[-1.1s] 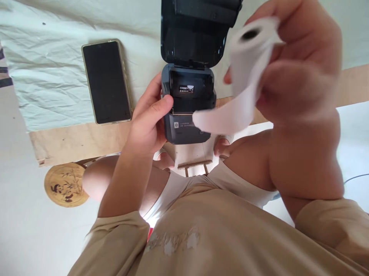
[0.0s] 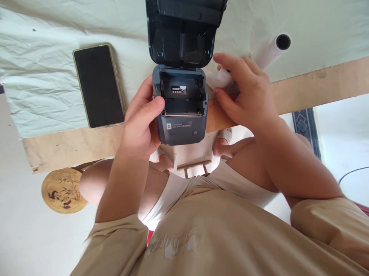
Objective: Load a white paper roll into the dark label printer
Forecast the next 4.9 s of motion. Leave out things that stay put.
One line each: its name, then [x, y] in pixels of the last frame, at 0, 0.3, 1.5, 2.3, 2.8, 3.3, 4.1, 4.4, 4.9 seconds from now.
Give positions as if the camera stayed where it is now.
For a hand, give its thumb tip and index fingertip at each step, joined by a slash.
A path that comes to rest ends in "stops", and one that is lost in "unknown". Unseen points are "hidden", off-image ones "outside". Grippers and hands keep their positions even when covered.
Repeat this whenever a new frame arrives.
thin white paper roll with wide black core: [271, 51] [271, 51] hidden [179, 106] [185, 108] hidden hidden hidden hidden
left hand: [161, 95]/[171, 72] [161, 97]/[170, 72] [161, 94]/[172, 74] [172, 112]/[169, 74] [182, 126]/[165, 68] [180, 120]/[163, 73] [163, 106]/[167, 78] [162, 103]/[166, 72] [139, 85]/[165, 72]
right hand: [224, 93]/[214, 57] [275, 68]/[285, 11] unknown

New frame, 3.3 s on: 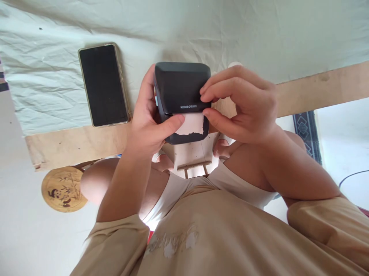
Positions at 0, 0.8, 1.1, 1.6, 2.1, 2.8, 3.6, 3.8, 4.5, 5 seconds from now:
dark label printer: [182, 102] [181, 102] [182, 102] [183, 99] [180, 100] [179, 99] [182, 98] [185, 100] [173, 99] [179, 100]
thin white paper roll with wide black core: hidden hidden hidden hidden hidden hidden [186, 95] [187, 97] [298, 32] [283, 44]
left hand: [184, 120]/[169, 73] [169, 105]/[173, 78] [169, 102]/[172, 72] [145, 84]/[171, 72] [141, 81]/[172, 75] [142, 81]/[169, 78] [164, 93]/[174, 81] [168, 95]/[178, 85] [138, 75]/[171, 78] [142, 78]/[178, 76]
right hand: [210, 111]/[205, 106] [199, 114]/[198, 69] [198, 112]/[198, 70] [206, 113]/[198, 81] [194, 118]/[196, 80] [195, 119]/[196, 79] [220, 68]/[227, 78] [199, 96]/[192, 90] [306, 32]/[279, 38] [260, 62]/[272, 43]

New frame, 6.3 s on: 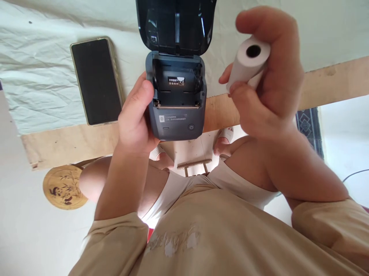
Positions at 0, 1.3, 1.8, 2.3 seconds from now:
thick white paper roll with small core: [248, 66] [178, 103] [183, 104] [183, 107]
left hand: [146, 77]/[169, 72] [173, 103]/[168, 73] [180, 119]/[164, 63] [181, 121]/[159, 57]
right hand: [234, 91]/[232, 22] [191, 124]/[185, 130] [231, 56]/outside [207, 91]/[201, 89]

